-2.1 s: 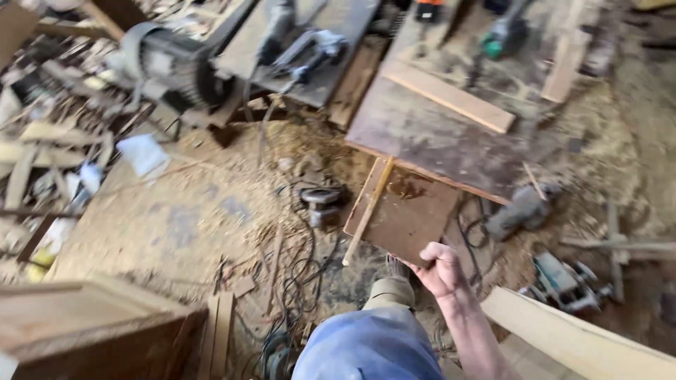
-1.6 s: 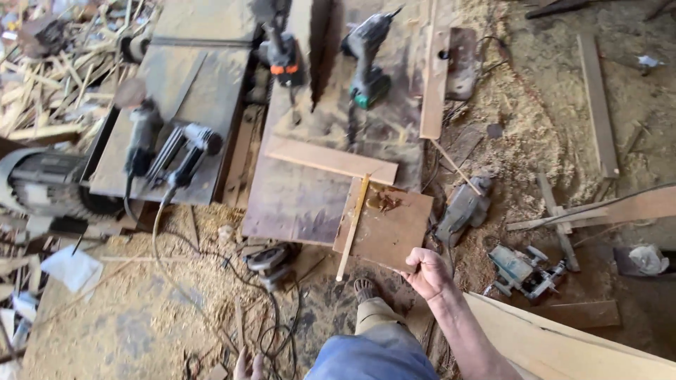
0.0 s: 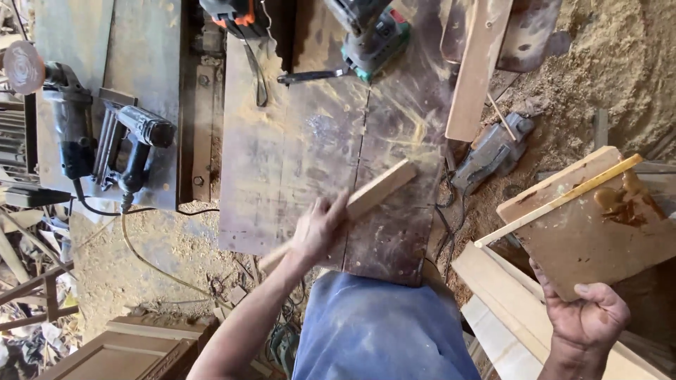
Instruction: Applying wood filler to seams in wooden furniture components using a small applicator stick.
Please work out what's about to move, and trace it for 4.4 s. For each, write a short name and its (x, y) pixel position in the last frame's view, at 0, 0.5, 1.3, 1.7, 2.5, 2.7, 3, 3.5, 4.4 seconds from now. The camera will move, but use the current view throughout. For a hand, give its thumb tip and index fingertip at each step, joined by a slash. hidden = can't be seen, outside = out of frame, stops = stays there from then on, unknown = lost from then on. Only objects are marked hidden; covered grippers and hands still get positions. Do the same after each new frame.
square wooden board with filler: (591, 224) (572, 263) (545, 271) (557, 270) (553, 260) (555, 260) (537, 255) (449, 243) (428, 265)
thin yellow applicator stick: (560, 201) (552, 238) (526, 255) (533, 245) (525, 233) (533, 235) (511, 232) (411, 225) (364, 254)
flat light wooden plank: (340, 214) (307, 157) (211, 167) (280, 172) (283, 150) (279, 182) (254, 168) stops
left hand: (316, 207)/(325, 209) (306, 165)/(313, 145) (228, 182)/(211, 161) (268, 191)/(285, 174) (292, 165)/(280, 132) (279, 185)/(275, 158) (257, 173)/(239, 144) (371, 267)/(359, 260) (317, 259)/(326, 253)
right hand: (582, 294)/(603, 240) (556, 338)/(578, 286) (537, 343)/(563, 286) (539, 347)/(561, 297) (528, 329)/(554, 278) (526, 329)/(563, 280) (511, 327)/(536, 287) (438, 301)/(456, 261) (429, 311)/(448, 284)

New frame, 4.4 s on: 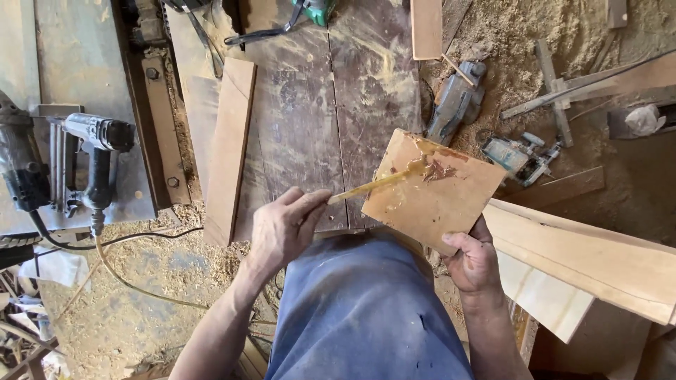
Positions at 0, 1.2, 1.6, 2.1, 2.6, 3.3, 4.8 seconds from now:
square wooden board with filler: (434, 190) (478, 187) (472, 185) (473, 187) (474, 190) (485, 202) (479, 237)
thin yellow applicator stick: (370, 187) (305, 215) (309, 212) (310, 218) (312, 214) (314, 234) (319, 240)
left hand: (323, 206)/(331, 197) (277, 228)/(293, 212) (284, 224)/(297, 212) (280, 231)/(296, 214) (286, 222)/(300, 211) (283, 243)/(299, 232) (293, 256)/(303, 243)
right hand: (448, 235)/(458, 202) (489, 236)/(502, 200) (483, 235)/(496, 199) (483, 238)/(497, 201) (484, 243)/(499, 208) (495, 255)/(509, 215) (493, 289)/(501, 247)

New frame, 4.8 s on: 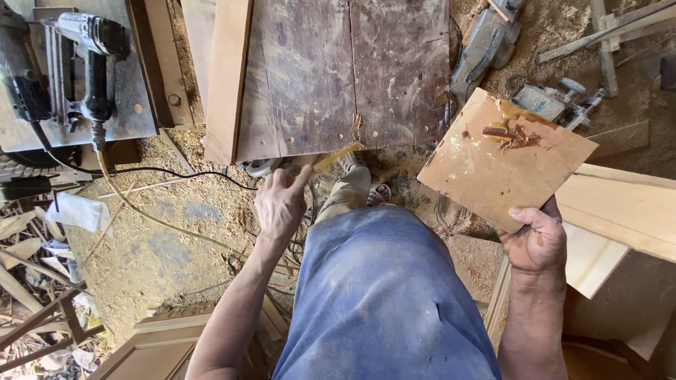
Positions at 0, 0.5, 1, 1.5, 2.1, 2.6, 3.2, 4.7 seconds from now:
square wooden board with filler: (506, 159) (507, 164) (504, 163) (504, 160) (503, 158) (472, 164) (448, 174) (490, 155)
thin yellow applicator stick: (326, 163) (325, 137) (321, 163) (325, 142) (328, 161) (367, 168) (357, 146) (318, 64)
left hand: (299, 179)/(310, 164) (296, 150)/(310, 142) (291, 168)/(307, 156) (300, 155)/(308, 143) (303, 180)/(314, 170) (326, 186)/(341, 168) (318, 164)/(334, 154) (296, 87)/(304, 71)
right hand: (518, 216)/(531, 171) (517, 219)/(533, 173) (516, 216)/(530, 173) (517, 214)/(533, 167) (515, 212)/(531, 166) (488, 212)/(502, 177) (471, 218)/(481, 184) (509, 198)/(523, 163)

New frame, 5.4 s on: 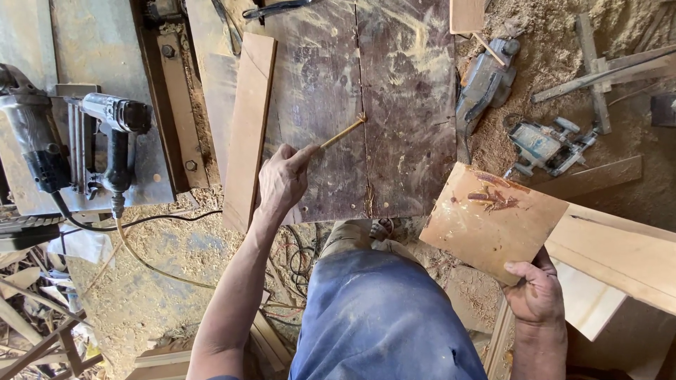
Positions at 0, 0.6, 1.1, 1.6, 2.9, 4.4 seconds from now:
square wooden board with filler: (493, 223) (492, 222) (496, 222) (503, 226) (500, 223) (507, 223)
thin yellow applicator stick: (332, 140) (330, 155) (329, 147) (330, 133) (329, 173) (330, 187)
left hand: (305, 158)/(318, 149) (300, 169)/(319, 156) (299, 162)/(311, 154) (300, 142)/(316, 134) (298, 182)/(318, 171) (304, 200)/(318, 188)
right hand: (511, 265)/(520, 234) (509, 265)/(519, 234) (513, 265)/(524, 232) (518, 271)/(535, 234) (517, 267)/(530, 232) (522, 269)/(537, 230)

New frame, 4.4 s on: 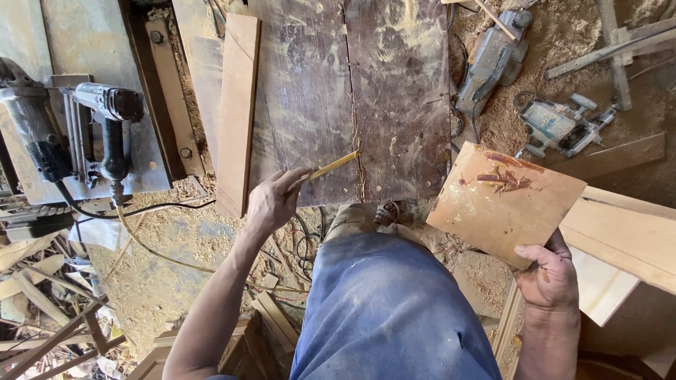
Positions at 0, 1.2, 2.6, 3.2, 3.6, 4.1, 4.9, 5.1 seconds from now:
square wooden board with filler: (506, 204) (454, 212) (498, 209) (500, 209) (497, 210) (506, 213) (498, 211) (497, 211)
thin yellow applicator stick: (322, 170) (392, 204) (322, 175) (322, 150) (323, 183) (320, 125) (323, 178) (325, 189)
left hand: (296, 183)/(309, 172) (352, 215)/(370, 207) (291, 181)/(308, 174) (285, 162)/(308, 149) (293, 184)/(305, 175) (291, 134)/(305, 129) (303, 183)/(313, 175) (304, 200)/(315, 186)
right hand: (521, 251)/(538, 210) (475, 258)/(488, 223) (513, 257)/(531, 216) (514, 258)/(533, 218) (511, 258)/(532, 217) (516, 261)/(539, 223) (512, 259)/(532, 218) (511, 259)/(531, 217)

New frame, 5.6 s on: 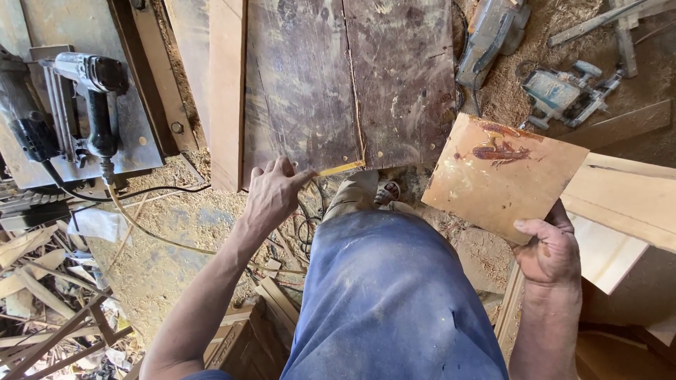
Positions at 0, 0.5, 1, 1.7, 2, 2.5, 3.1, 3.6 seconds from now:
square wooden board with filler: (504, 177) (509, 181) (510, 182) (509, 175) (503, 171) (508, 155) (503, 136) (497, 115)
thin yellow applicator stick: (326, 172) (327, 161) (321, 121) (316, 69) (317, 77) (312, 77) (310, 65) (309, 77)
left hand: (298, 182)/(316, 172) (304, 172)/(313, 164) (291, 130)/(305, 125) (286, 92)/(299, 73) (287, 92)/(304, 82) (283, 88)/(294, 77) (278, 85)/(294, 75) (274, 95)/(290, 80)
right hand: (520, 226)/(539, 182) (526, 230)/(545, 186) (525, 231)/(545, 188) (522, 223)/(542, 185) (518, 219)/(540, 178) (522, 203)/(543, 160) (521, 182)/(541, 139) (523, 157)/(536, 113)

